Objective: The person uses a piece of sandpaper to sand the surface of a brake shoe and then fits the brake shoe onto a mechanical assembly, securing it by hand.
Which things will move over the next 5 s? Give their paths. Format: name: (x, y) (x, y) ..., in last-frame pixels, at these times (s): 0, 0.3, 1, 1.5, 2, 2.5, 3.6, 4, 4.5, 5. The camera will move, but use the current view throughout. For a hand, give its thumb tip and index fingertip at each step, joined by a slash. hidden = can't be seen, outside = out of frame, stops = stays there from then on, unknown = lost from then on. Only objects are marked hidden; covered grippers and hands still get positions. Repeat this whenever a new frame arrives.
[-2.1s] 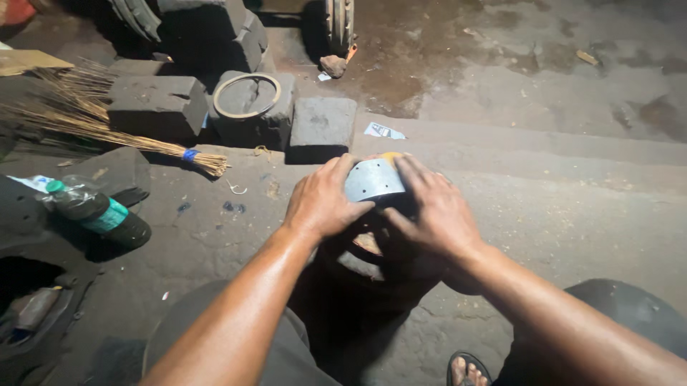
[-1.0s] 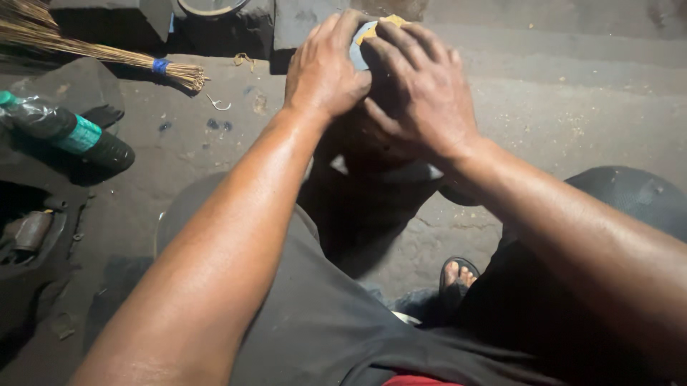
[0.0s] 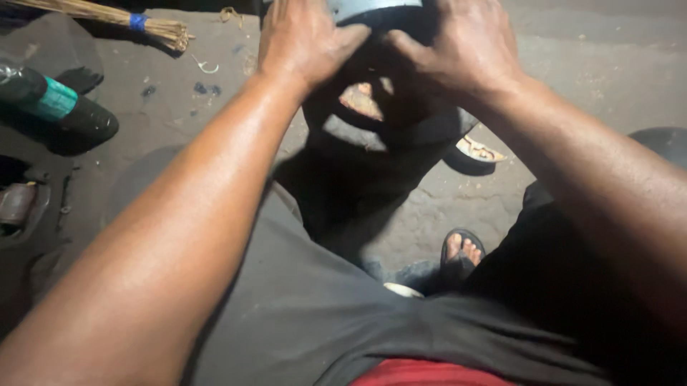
piece of yellow sandpaper: (362, 3) (350, 9) outside outside outside outside outside outside outside outside
left hand: (364, 34)/(326, 1) (344, 41)/outside (362, 48)/outside (360, 47)/outside (356, 48)/outside (359, 47)/outside (366, 44)/outside (363, 47)/outside stops
right hand: (392, 46)/outside (360, 80)/outside (376, 76)/outside (369, 68)/outside (395, 64)/outside (382, 65)/outside (384, 59)/outside (393, 58)/outside (392, 55)/outside (367, 68)/outside

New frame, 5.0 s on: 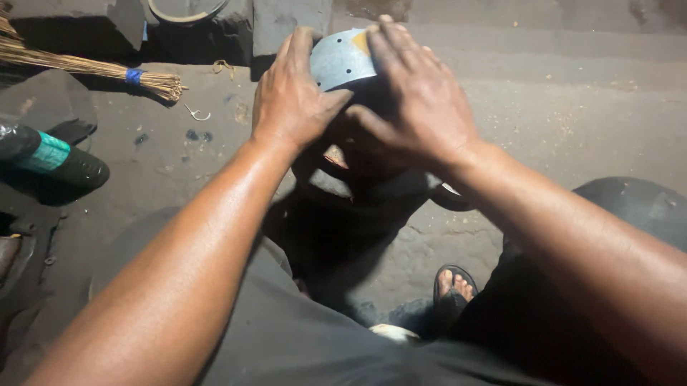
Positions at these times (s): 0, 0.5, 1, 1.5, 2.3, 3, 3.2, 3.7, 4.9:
curved gray brake shoe with rivet holes: (353, 58) (346, 64) (353, 66) (354, 65) (351, 68) (352, 65) (354, 67) (355, 69) (330, 68)
piece of yellow sandpaper: (366, 42) (353, 56) (366, 52) (385, 41) (358, 54) (358, 49) (372, 45) (370, 54) (342, 66)
left hand: (349, 92)/(316, 43) (349, 97)/(318, 49) (350, 95)/(321, 48) (348, 96)/(318, 52) (347, 98)/(324, 49) (347, 92)/(325, 49) (349, 95)/(326, 48) (348, 100)/(329, 45) (544, 233)/(514, 200)
right hand: (357, 114)/(376, 28) (355, 120)/(371, 38) (362, 125)/(383, 41) (370, 116)/(395, 39) (356, 126)/(369, 48) (354, 121)/(367, 45) (370, 109)/(383, 34) (374, 112)/(374, 37) (354, 115)/(350, 45)

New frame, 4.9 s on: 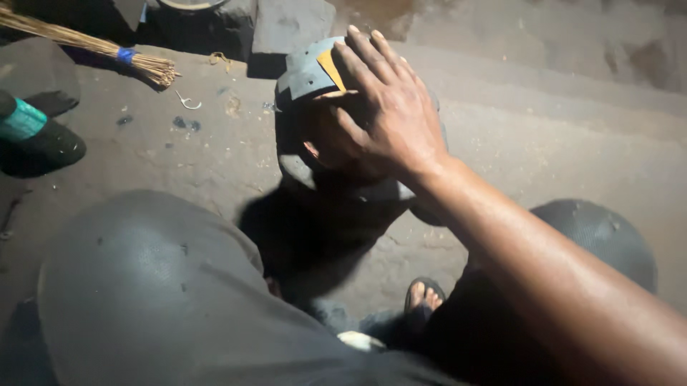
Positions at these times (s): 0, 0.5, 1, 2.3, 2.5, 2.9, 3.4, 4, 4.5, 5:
curved gray brake shoe with rivet holes: (322, 71) (331, 78) (346, 68) (352, 74) (354, 70) (350, 66) (334, 66) (353, 64) (345, 66) (344, 69)
piece of yellow sandpaper: (334, 70) (355, 67) (369, 51) (388, 65) (323, 88) (340, 67) hidden hidden (372, 52) (327, 69)
left hand: (507, 245)/(484, 211) (454, 224)/(432, 205) (341, 103)/(319, 46) (338, 105)/(318, 52) (313, 101)/(318, 37) (322, 104)/(315, 38) (334, 101)/(315, 51) (348, 87)/(313, 35) (355, 95)/(310, 36) (338, 100)/(319, 41)
right hand: (344, 119)/(342, 49) (360, 113)/(367, 43) (358, 116)/(371, 36) (357, 91)/(399, 54) (316, 160)/(334, 83) (318, 137)/(339, 67) (327, 120)/(345, 60) (365, 75)/(392, 57) (351, 97)/(384, 42) (317, 123)/(344, 59)

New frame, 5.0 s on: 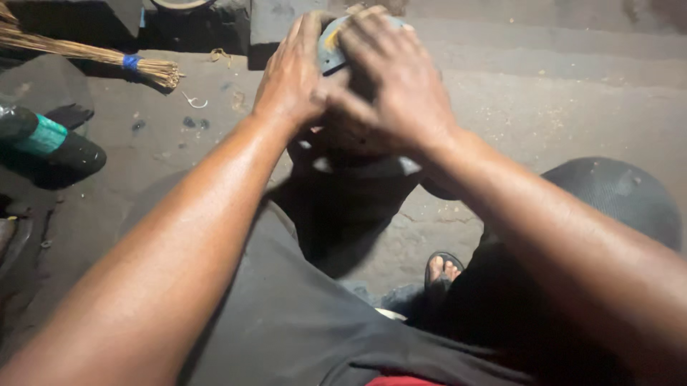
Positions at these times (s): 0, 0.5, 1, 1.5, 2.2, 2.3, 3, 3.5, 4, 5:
piece of yellow sandpaper: (337, 40) (335, 43) (348, 35) (357, 25) (363, 24) (335, 57) (405, 25) (390, 21) (381, 16) (347, 40)
left hand: (348, 74)/(326, 13) (328, 79)/(321, 15) (343, 83)/(321, 24) (350, 81)/(321, 23) (347, 85)/(321, 26) (332, 84)/(321, 26) (344, 86)/(324, 31) stops
right hand: (329, 96)/(353, 29) (329, 126)/(342, 41) (339, 104)/(355, 27) (343, 85)/(364, 16) (343, 86)/(373, 14) (332, 120)/(345, 40) (381, 50)/(415, 24) (361, 59)/(399, 9) (352, 76)/(392, 12) (334, 109)/(359, 32)

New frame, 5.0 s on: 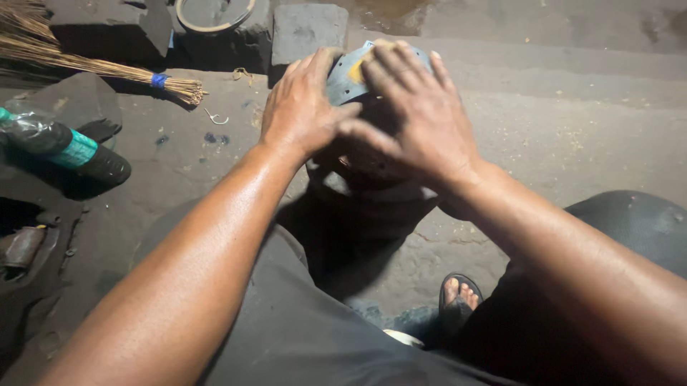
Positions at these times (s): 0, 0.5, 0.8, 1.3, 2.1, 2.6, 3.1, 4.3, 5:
curved gray brake shoe with rivet holes: (363, 73) (364, 71) (370, 71) (363, 76) (368, 78) (366, 76) (366, 70) (374, 85) (348, 76)
piece of yellow sandpaper: (362, 69) (353, 78) (409, 46) (373, 60) (387, 51) (375, 61) (353, 78) (394, 69) (359, 74)
left hand: (356, 111)/(338, 55) (350, 106)/(336, 55) (355, 109)/(335, 56) (365, 111)/(340, 56) (367, 114)/(338, 58) (360, 112)/(339, 58) (350, 109)/(336, 55) (378, 102)/(352, 78) (329, 26)/(374, 46)
right hand: (346, 136)/(373, 60) (348, 141)/(366, 65) (379, 85)/(422, 37) (358, 121)/(383, 50) (359, 115)/(396, 39) (360, 135)/(386, 54) (347, 142)/(367, 61) (409, 95)/(397, 56) (373, 112)/(363, 58)

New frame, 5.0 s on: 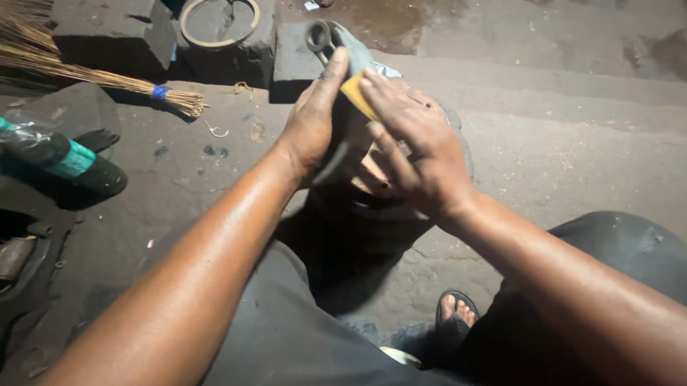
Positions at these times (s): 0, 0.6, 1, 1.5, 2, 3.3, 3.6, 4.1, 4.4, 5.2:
curved gray brake shoe with rivet holes: (349, 96) (365, 134) (362, 154) (391, 111) (382, 127) (364, 118) (356, 122) (363, 109) (372, 102) (362, 105)
piece of yellow sandpaper: (360, 96) (376, 60) hidden hidden hidden (393, 85) (366, 98) (373, 87) (406, 78) (377, 82)
left hand: (331, 51)/(374, 68) (378, 79)/(381, 59) (379, 90)/(394, 107) (398, 159)/(376, 87) (390, 165)/(382, 91) (359, 156)/(353, 96) (367, 152)/(359, 83) (363, 135)/(342, 96) (371, 139)/(344, 92) (368, 136)/(338, 94)
right hand: (372, 132)/(363, 81) (350, 140)/(388, 52) (401, 92)/(388, 86) (435, 62)/(413, 83) (424, 100)/(411, 83) (366, 131)/(385, 78) (352, 166)/(377, 84) (359, 128)/(386, 66) (381, 111)/(399, 66) (352, 145)/(370, 77)

